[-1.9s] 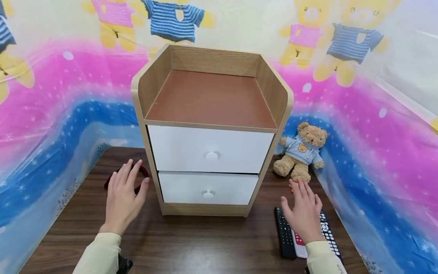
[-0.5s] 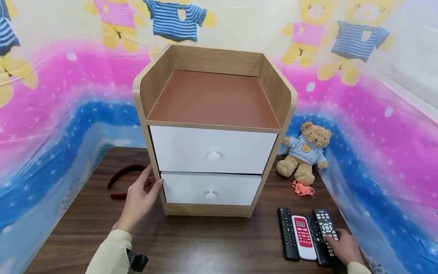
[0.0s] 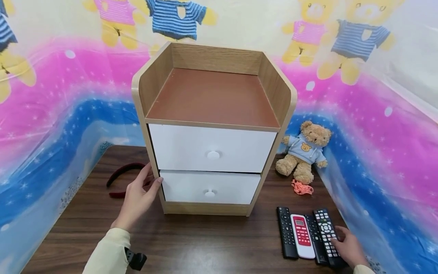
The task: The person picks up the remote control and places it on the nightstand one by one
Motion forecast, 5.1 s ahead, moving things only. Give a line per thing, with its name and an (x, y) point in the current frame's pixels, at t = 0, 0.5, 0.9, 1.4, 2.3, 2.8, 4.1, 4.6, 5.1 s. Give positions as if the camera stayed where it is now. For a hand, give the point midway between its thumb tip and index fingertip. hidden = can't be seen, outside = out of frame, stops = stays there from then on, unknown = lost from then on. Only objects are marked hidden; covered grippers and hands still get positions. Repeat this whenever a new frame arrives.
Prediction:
black remote with white buttons: (328, 236) (330, 221) (321, 202) (308, 184) (211, 105) (175, 96) (165, 95) stops
right hand: (326, 229) (325, 214) (318, 196) (307, 181) (213, 102) (179, 91) (177, 91) (225, 112) (276, 176)

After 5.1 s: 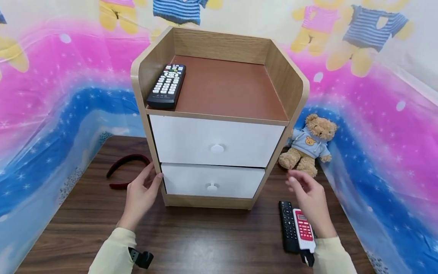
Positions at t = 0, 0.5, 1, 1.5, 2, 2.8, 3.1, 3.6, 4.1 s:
black remote with green button: hidden (316, 230) (320, 231) (321, 233) (319, 235) (320, 215) (316, 202) (307, 185) (260, 129)
right hand: (281, 172) (302, 215) (313, 224) (317, 231) (316, 227) (317, 208) (313, 196) (307, 182) (261, 129)

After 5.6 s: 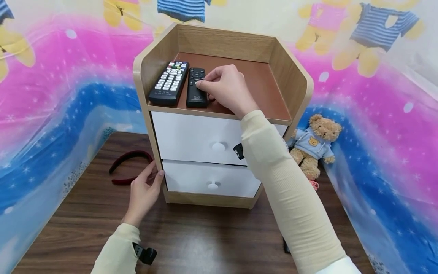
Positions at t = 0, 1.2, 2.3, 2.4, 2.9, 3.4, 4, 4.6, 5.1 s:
red and white remote: (304, 231) (304, 231) (304, 230) (304, 230) (305, 230) (305, 228) (308, 209) (302, 186) (260, 132)
right hand: (197, 88) (278, 141) (301, 226) (301, 227) (300, 228) (304, 221) (308, 205) (305, 185) (268, 134)

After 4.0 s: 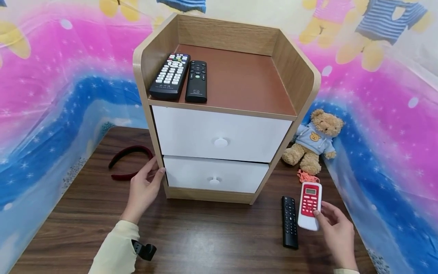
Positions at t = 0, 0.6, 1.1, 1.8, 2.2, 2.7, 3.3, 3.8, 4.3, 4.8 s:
red and white remote: (310, 205) (307, 183) (265, 128) (235, 80) (225, 82) (219, 83) stops
right hand: (310, 202) (310, 182) (275, 130) (237, 79) (227, 79) (222, 82) (226, 83) (268, 99) (302, 156) (291, 205)

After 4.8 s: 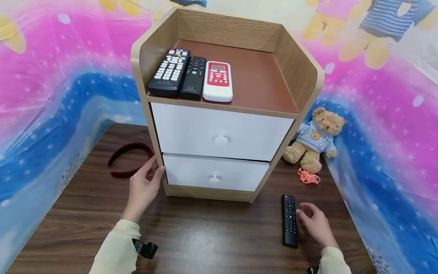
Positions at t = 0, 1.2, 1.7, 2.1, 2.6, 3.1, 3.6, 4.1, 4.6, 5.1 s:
slim black remote: (289, 221) (288, 219) (288, 218) (294, 207) (311, 188) (302, 156) (262, 91) (249, 83) (242, 80) (241, 81)
right hand: (291, 203) (285, 212) (285, 210) (291, 199) (309, 181) (303, 147) (261, 86) (248, 75) (240, 76) (243, 77)

